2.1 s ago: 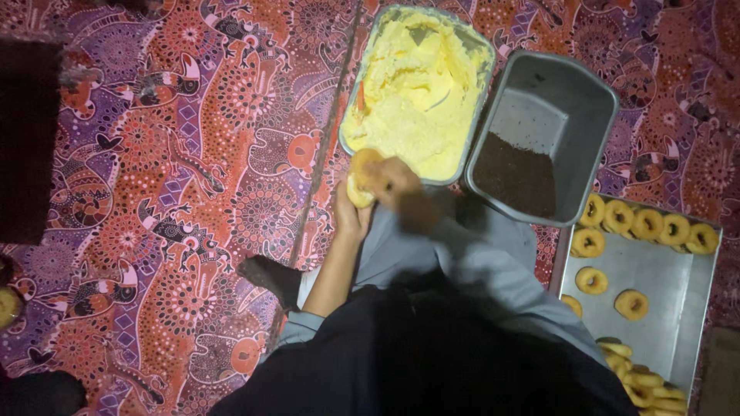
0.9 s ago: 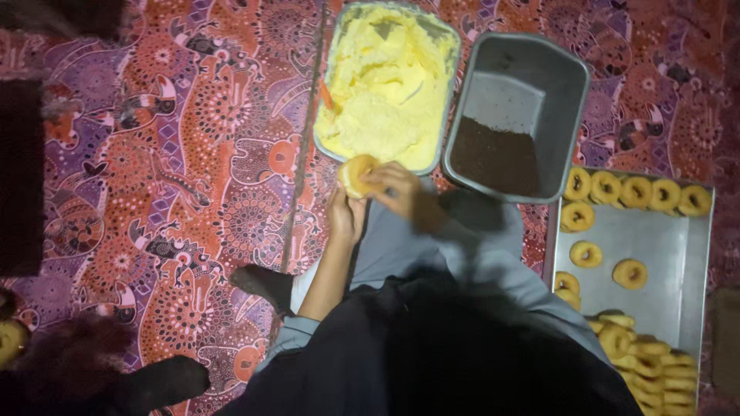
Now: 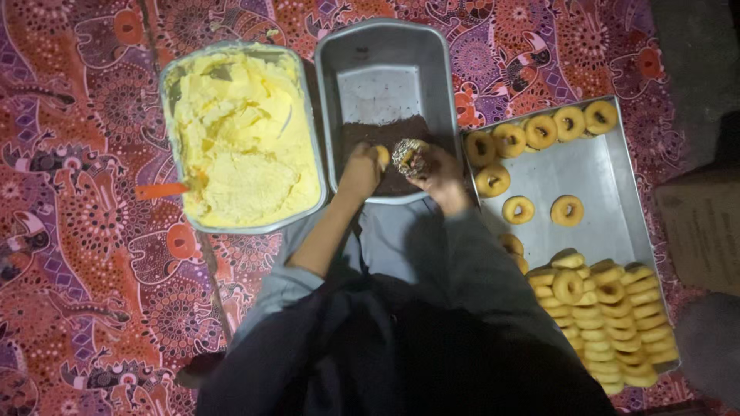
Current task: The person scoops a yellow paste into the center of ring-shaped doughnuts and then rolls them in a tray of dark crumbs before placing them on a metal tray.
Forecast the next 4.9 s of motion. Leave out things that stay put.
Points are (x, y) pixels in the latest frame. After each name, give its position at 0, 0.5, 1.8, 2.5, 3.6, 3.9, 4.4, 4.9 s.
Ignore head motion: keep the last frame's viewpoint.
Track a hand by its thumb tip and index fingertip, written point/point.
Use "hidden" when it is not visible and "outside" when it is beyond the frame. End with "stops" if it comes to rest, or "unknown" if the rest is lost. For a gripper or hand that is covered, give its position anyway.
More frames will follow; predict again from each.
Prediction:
ring doughnut: (410, 157) (406, 145) (510, 170) stops
ring doughnut: (379, 157) (400, 155) hidden hidden hidden hidden hidden hidden
ring doughnut: (518, 210) (518, 210) (570, 211) (324, 210) (220, 238) (238, 194) (242, 214) (332, 177)
ring doughnut: (567, 210) (567, 210) hidden (312, 215) (257, 240) (259, 234) (266, 230) (328, 204)
left hand: (379, 164)/(376, 160) (386, 158)/(399, 150) (357, 185)/(351, 173) (284, 222)/(298, 212) (214, 255)/(231, 233) (219, 253)/(230, 233) (230, 250)/(237, 232) (299, 214)/(312, 201)
right hand: (434, 150)/(428, 145) (419, 147)/(422, 132) (568, 210)/(594, 217) (326, 219)/(324, 200) (244, 238)/(230, 229) (242, 219)/(232, 210) (252, 228)/(241, 219) (334, 188)/(335, 182)

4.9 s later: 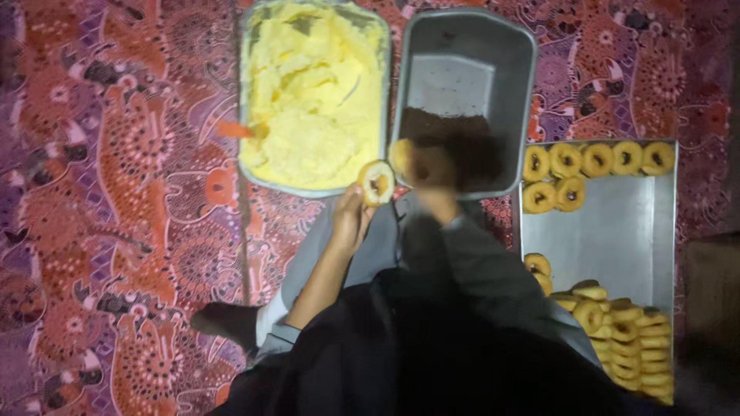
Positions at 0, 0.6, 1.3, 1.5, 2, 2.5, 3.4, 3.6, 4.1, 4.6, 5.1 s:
ring doughnut: (401, 157) (476, 146) (583, 164) (628, 197) (590, 190) stops
ring doughnut: (376, 183) (441, 150) (569, 170) (611, 200) hidden hidden hidden hidden hidden hidden hidden
ring doughnut: hidden hidden hidden hidden hidden hidden (306, 165) (296, 163) (282, 175) (289, 194) (446, 148)
ring doughnut: hidden hidden hidden hidden hidden hidden (299, 207) (280, 206) (282, 197) (290, 202) (393, 176)
left hand: (360, 187)/(374, 176) (425, 149)/(434, 153) (450, 156)/(451, 141) (444, 159)/(444, 146) (436, 162)/(439, 152) (428, 183)/(425, 175) (275, 205)/(291, 191) (256, 205)/(273, 190) (260, 204)/(276, 186) (273, 201)/(285, 185) (382, 172)/(388, 171)
right hand: (400, 169)/(402, 162) (480, 156)/(484, 142) (593, 181)/(585, 174) (626, 197)/(627, 198) (606, 249)/(616, 251) (594, 288)/(606, 284) (308, 183)/(301, 163) (293, 181)/(281, 166) (290, 190)/(281, 175) (301, 199)/(293, 186) (433, 152)/(439, 153)

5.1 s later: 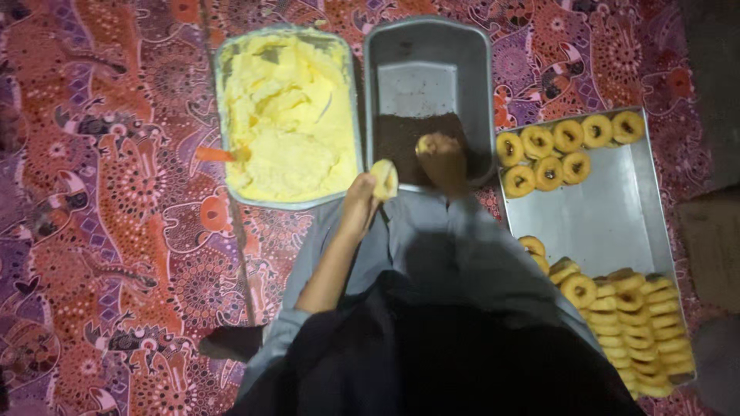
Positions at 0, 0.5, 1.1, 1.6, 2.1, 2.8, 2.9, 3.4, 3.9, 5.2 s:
ring doughnut: (429, 146) (446, 148) (467, 145) (625, 172) (600, 157) stops
ring doughnut: (384, 179) (412, 144) (454, 148) (615, 180) hidden hidden hidden hidden hidden hidden
ring doughnut: hidden hidden hidden hidden hidden hidden (578, 226) (379, 218) (285, 171) (289, 176)
ring doughnut: hidden hidden hidden hidden hidden hidden hidden (346, 224) (285, 222) (283, 212)
left hand: (373, 177)/(379, 176) (406, 142)/(410, 144) (427, 149)/(432, 146) (406, 185)/(403, 166) (413, 186)/(409, 168) (402, 201)/(399, 191) (417, 211)/(413, 196) (351, 217)/(344, 210) (257, 225)/(275, 213) (267, 223)/(276, 206)
right hand: (417, 151)/(424, 152) (458, 145)/(455, 138) (471, 150)/(477, 136) (633, 170)/(625, 169) (638, 194)/(644, 193) (619, 229)/(631, 223) (582, 215)/(594, 205) (379, 199)/(373, 198) (293, 192)/(285, 180) (297, 192)/(290, 180)

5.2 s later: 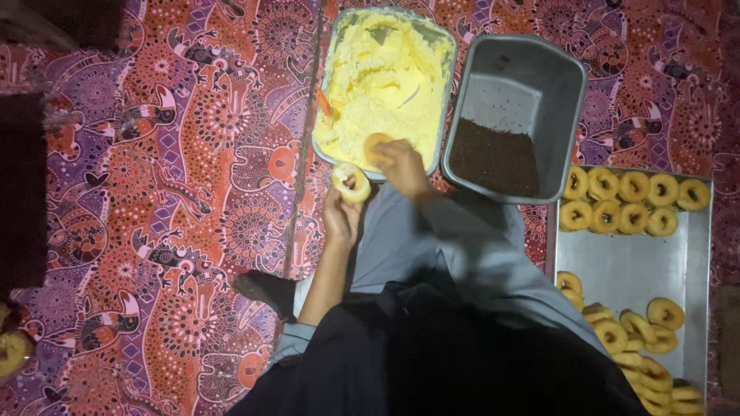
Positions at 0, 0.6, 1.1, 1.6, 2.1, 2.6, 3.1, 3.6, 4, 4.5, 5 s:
ring doughnut: (378, 148) (374, 173) (505, 158) (518, 167) (518, 162) (696, 267) (689, 238) (688, 224) stops
ring doughnut: (350, 181) (356, 182) (449, 176) (484, 150) (510, 161) (688, 269) hidden hidden hidden hidden hidden
ring doughnut: hidden hidden hidden hidden hidden hidden hidden hidden (600, 296) (500, 237) (427, 204)
ring doughnut: hidden hidden hidden hidden hidden hidden hidden hidden (584, 298) (453, 234) (398, 202)
left hand: (333, 187)/(346, 174) (344, 185)/(351, 173) (440, 178)/(442, 177) (473, 149)/(476, 150) (500, 163)/(508, 160) (543, 246)/(540, 242) (545, 246)/(546, 241) (547, 247)/(547, 245) (510, 237)/(514, 237) (449, 204)/(465, 211) (376, 184)/(413, 173)
right hand: (374, 167)/(372, 153) (380, 189)/(381, 173) (495, 161)/(499, 157) (535, 168)/(535, 157) (536, 169)/(536, 158) (705, 266)/(702, 262) (705, 230)/(691, 240) (585, 281)/(587, 282) (586, 297)/(603, 290) (494, 237)/(506, 218) (427, 199)/(435, 176)

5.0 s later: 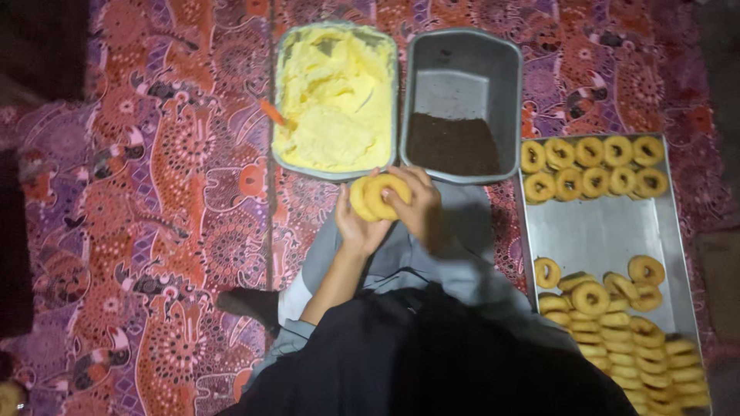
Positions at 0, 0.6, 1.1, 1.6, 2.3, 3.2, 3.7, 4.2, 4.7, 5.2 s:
ring doughnut: (387, 195) (354, 149) (384, 128) (374, 130) (333, 157) (318, 180) (337, 159) (394, 159) (480, 153) (466, 133)
ring doughnut: (364, 200) (330, 198) (351, 203) (309, 209) (318, 196) (316, 193) (322, 189) (381, 179) (443, 155) (454, 142)
left hand: (340, 186)/(373, 171) (306, 196)/(328, 184) (327, 197)/(348, 188) (290, 211)/(301, 198) (297, 200)/(311, 184) (298, 196)/(313, 182) (307, 191)/(315, 175) (370, 180)/(380, 172) (440, 154)/(438, 153) (442, 146)/(455, 138)
right hand: (387, 191)/(390, 168) (375, 156)/(364, 143) (394, 141)/(400, 124) (379, 143)/(382, 124) (340, 173)/(329, 161) (338, 187)/(331, 174) (340, 185)/(329, 168) (406, 176)/(404, 168) (492, 155)/(491, 149) (479, 138)/(490, 125)

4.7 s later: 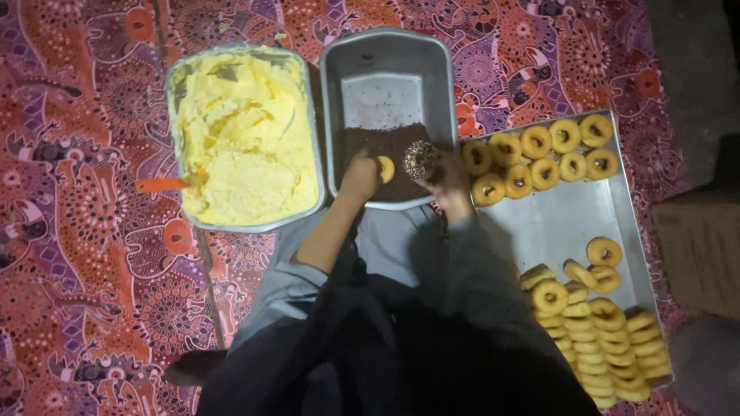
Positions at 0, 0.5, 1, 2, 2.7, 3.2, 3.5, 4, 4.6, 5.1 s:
ring doughnut: (421, 161) (393, 155) (519, 219) (495, 213) stops
ring doughnut: (383, 169) (385, 164) (511, 225) hidden hidden hidden hidden hidden hidden hidden
ring doughnut: hidden hidden hidden hidden (553, 281) (338, 287) (303, 273) (248, 197) (249, 187) (257, 184)
ring doughnut: hidden hidden hidden hidden hidden (325, 271) (297, 276) (254, 251) (251, 236) (248, 235)
left hand: (379, 168)/(378, 167) (377, 165)/(389, 154) (348, 239)/(344, 231) (320, 245)/(291, 223) (319, 252)/(278, 233) (312, 251)/(337, 241) (275, 260)/(306, 247) (227, 251)/(253, 236) (225, 245)/(241, 224) (232, 248)/(242, 230)
right hand: (435, 159)/(433, 152) (407, 162)/(416, 147) (520, 221)/(518, 213) (517, 270)/(522, 261) (534, 276)/(560, 275) (334, 300)/(330, 270) (308, 270)/(307, 252) (257, 216)/(244, 199) (253, 205)/(239, 196) (253, 205)/(244, 192)

